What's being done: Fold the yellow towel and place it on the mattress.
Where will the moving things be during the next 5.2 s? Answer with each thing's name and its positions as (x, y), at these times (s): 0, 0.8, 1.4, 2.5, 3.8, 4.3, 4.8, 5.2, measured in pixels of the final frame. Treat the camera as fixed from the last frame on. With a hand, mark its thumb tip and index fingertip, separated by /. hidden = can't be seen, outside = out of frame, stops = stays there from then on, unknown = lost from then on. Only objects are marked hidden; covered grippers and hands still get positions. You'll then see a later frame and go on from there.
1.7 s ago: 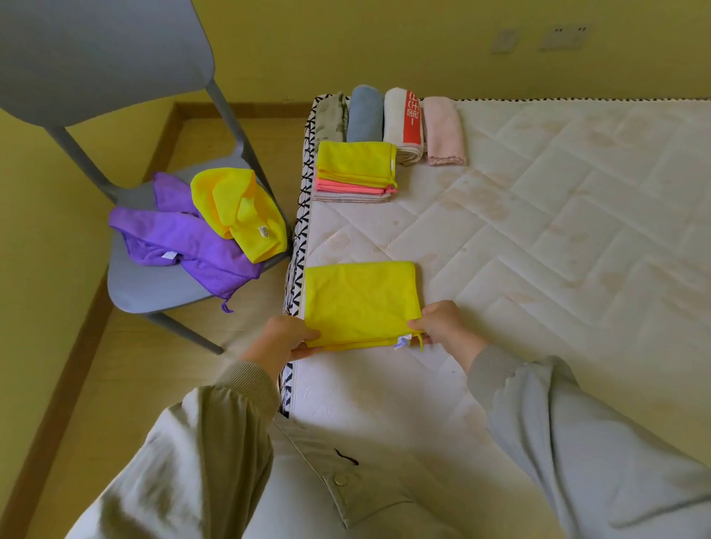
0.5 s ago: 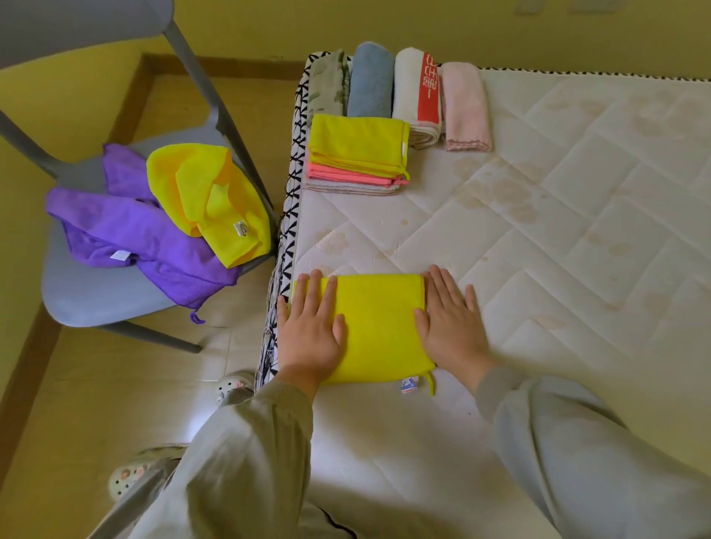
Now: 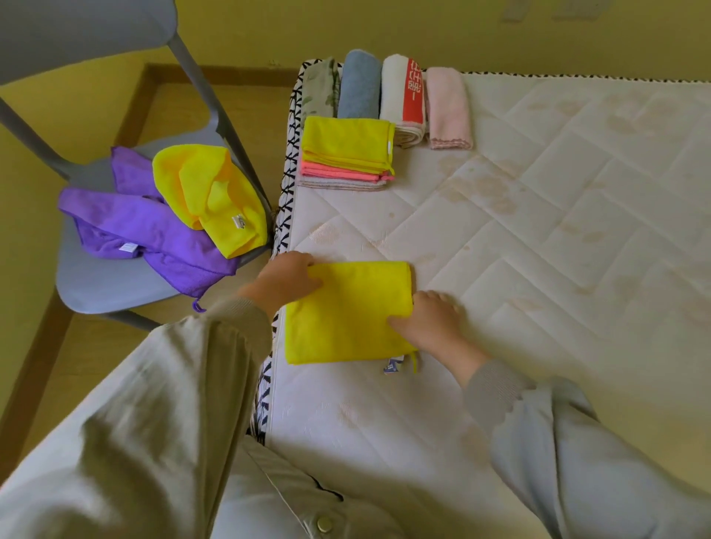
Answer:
yellow towel: (350, 312) (381, 311) (380, 310) (378, 328) (387, 338) (377, 338) (386, 339) (384, 339)
left hand: (320, 277)/(313, 264) (326, 307)/(322, 324) (352, 303)/(340, 300) (328, 312)/(338, 310) (376, 327)/(373, 287) (368, 343)/(357, 301) (380, 358)/(378, 308) (378, 354)/(379, 307)
right hand: (391, 315)/(412, 306) (435, 277)/(439, 295) (413, 305)/(414, 300) (422, 301)/(416, 302) (421, 338)/(419, 321) (390, 330)/(395, 298) (452, 345)/(438, 342) (428, 333)/(437, 347)

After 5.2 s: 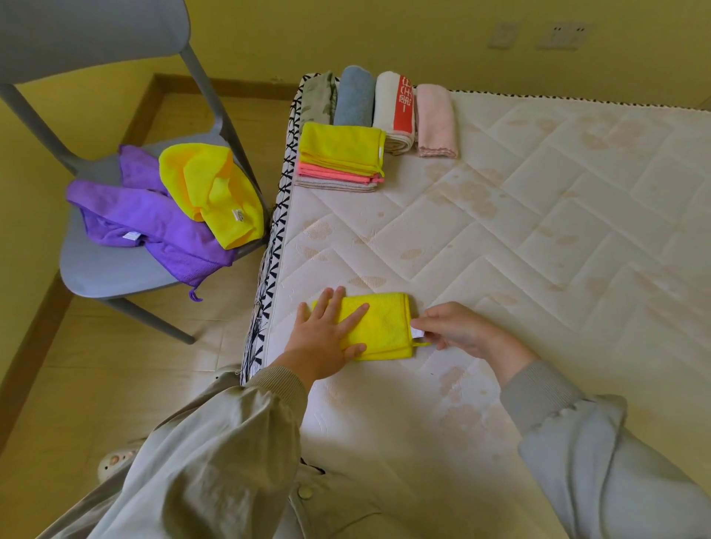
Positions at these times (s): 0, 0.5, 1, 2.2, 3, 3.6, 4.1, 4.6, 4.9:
yellow towel: (370, 327) (365, 327) (366, 323) (340, 133) (338, 134) (330, 142) (318, 142) stops
yellow towel: (211, 192) (211, 192) (211, 192) (211, 192) (211, 192) (211, 192) (211, 192) (205, 183) (159, 124)
left hand: (364, 341)/(366, 298) (350, 365)/(353, 324) (336, 350)/(364, 304) (304, 127)/(304, 145) (335, 145)/(335, 125) (325, 160)/(330, 137) (219, 189)/(205, 159) (179, 172)/(180, 158) (117, 92)/(115, 71)
right hand: (410, 321)/(418, 333) (400, 372)/(395, 338) (400, 356)/(390, 328) (383, 133)/(383, 148) (360, 126)/(367, 105) (349, 156)/(361, 143) (250, 181)/(252, 152) (202, 161)/(206, 171) (127, 54)/(133, 67)

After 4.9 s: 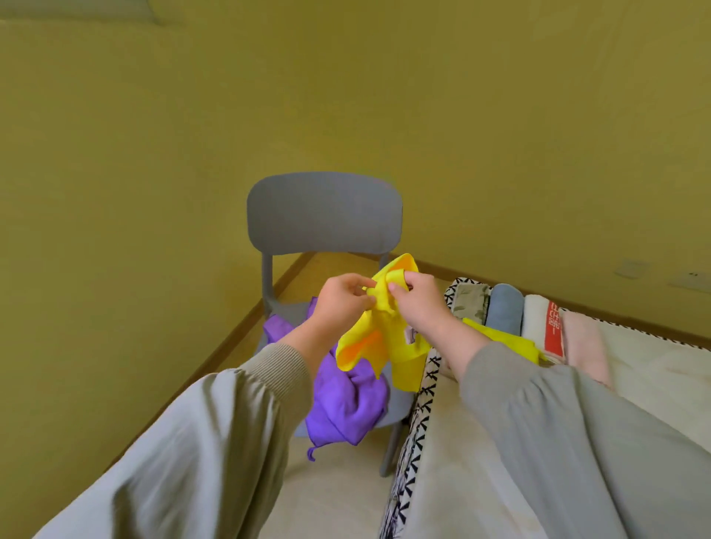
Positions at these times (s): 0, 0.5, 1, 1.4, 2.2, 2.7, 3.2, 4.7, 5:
yellow towel: (386, 326) (359, 390) (263, 417) (252, 402) (257, 322) (251, 289) (179, 422) outside outside
left hand: (371, 302)/(375, 289) (293, 184)/(296, 215) (188, 236)/(228, 211) (197, 203)/(210, 231) (3, 197)/(17, 215) (177, 344)/(186, 245) (74, 213)/(85, 215) outside/(17, 183) outside/(60, 289)
right hand: (389, 283)/(392, 293) (345, 234)/(323, 233) (275, 81)/(228, 110) (140, 25)/(284, 87) (366, 100)/(361, 143) (301, 64)/(286, 95) (283, 196)/(272, 205) (35, 159)/outside (58, 207)/(64, 198)

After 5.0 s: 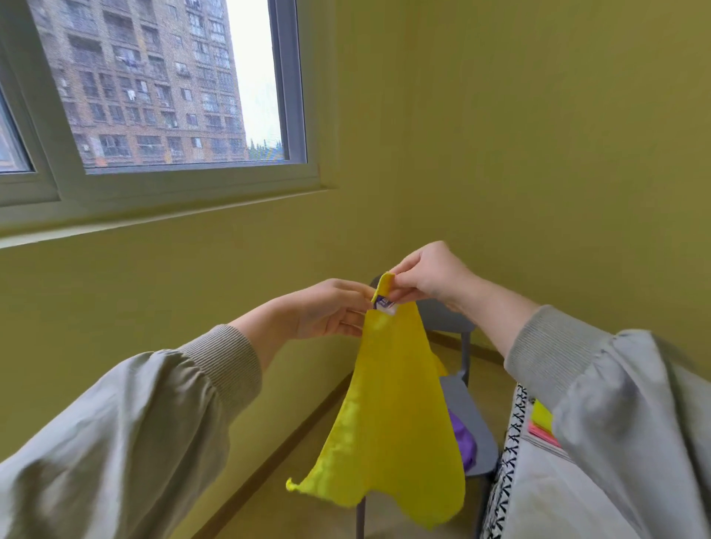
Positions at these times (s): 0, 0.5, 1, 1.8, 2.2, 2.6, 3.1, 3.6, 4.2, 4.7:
yellow towel: (391, 411) (384, 399) (375, 396) (407, 398) (395, 406) (407, 418) (357, 382) (382, 374) (423, 368) (533, 443)
left hand: (375, 306)/(392, 308) (393, 307)/(391, 311) (376, 293)/(386, 302) (387, 310)/(392, 305) (381, 310)/(385, 304) (373, 291)/(381, 298) (354, 260)/(347, 287) (320, 255)/(306, 277) (372, 271)/(367, 282) (459, 315)/(449, 319)
right hand: (392, 285)/(388, 283) (385, 283)/(396, 291) (388, 290)/(383, 303) (392, 288)/(396, 302) (385, 314)/(388, 315) (376, 316)/(384, 314) (426, 325)/(425, 328) (466, 327)/(458, 326) (507, 269)/(511, 285) (642, 330)/(661, 334)

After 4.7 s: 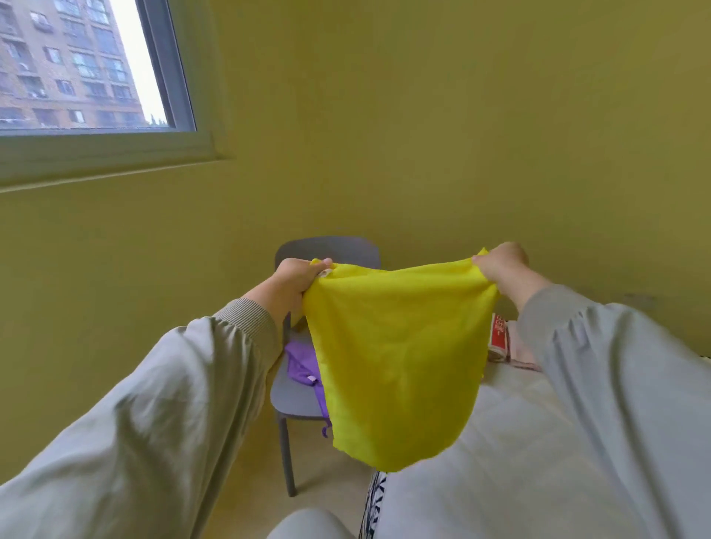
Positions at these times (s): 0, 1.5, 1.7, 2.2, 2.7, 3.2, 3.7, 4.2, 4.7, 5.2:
yellow towel: (400, 358) (459, 439) (459, 444) (457, 459) (457, 456) (460, 461) stops
left hand: (333, 260)/(328, 266) (401, 394)/(397, 391) (401, 429)/(400, 417) (392, 493)/(388, 479) (448, 484)/(440, 455) (449, 490)/(440, 460) (463, 503)/(459, 501) (450, 446)/(443, 420) (456, 447)/(447, 423) (436, 429)/(428, 404)
right hand: (474, 257)/(490, 260) (511, 391)/(513, 387) (525, 430)/(524, 425) (532, 490)/(537, 489) (514, 462)/(514, 463) (541, 483)/(548, 495) (533, 491)/(553, 500) (520, 445)/(526, 454) (506, 423)/(511, 414) (491, 440)/(502, 421)

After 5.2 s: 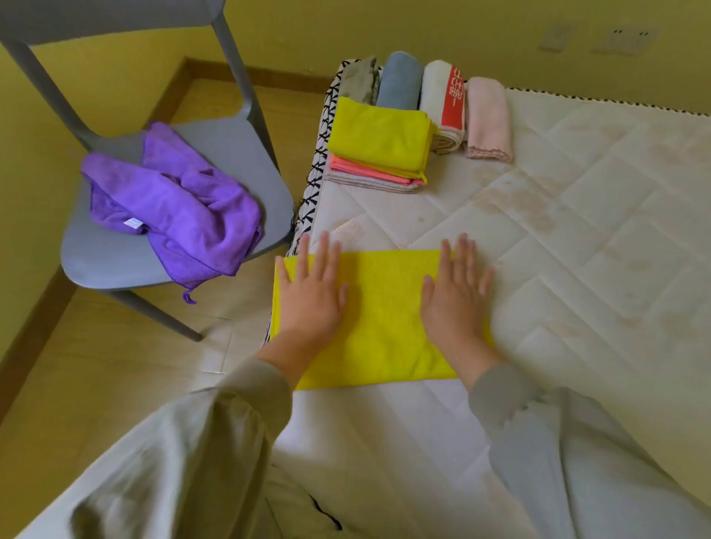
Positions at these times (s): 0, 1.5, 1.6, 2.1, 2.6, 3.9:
yellow towel: (380, 318) (370, 291) (359, 288) (413, 348) (388, 361) (385, 302)
left hand: (346, 278)/(334, 239) (333, 172)/(323, 180) (315, 167)/(300, 185) (300, 230)/(349, 265) (317, 254)/(315, 259) (328, 260)/(329, 262)
right hand: (427, 277)/(445, 245) (393, 230)/(395, 196) (420, 237)/(436, 235) (550, 235)/(478, 208) (443, 254)/(471, 266) (440, 250)/(444, 248)

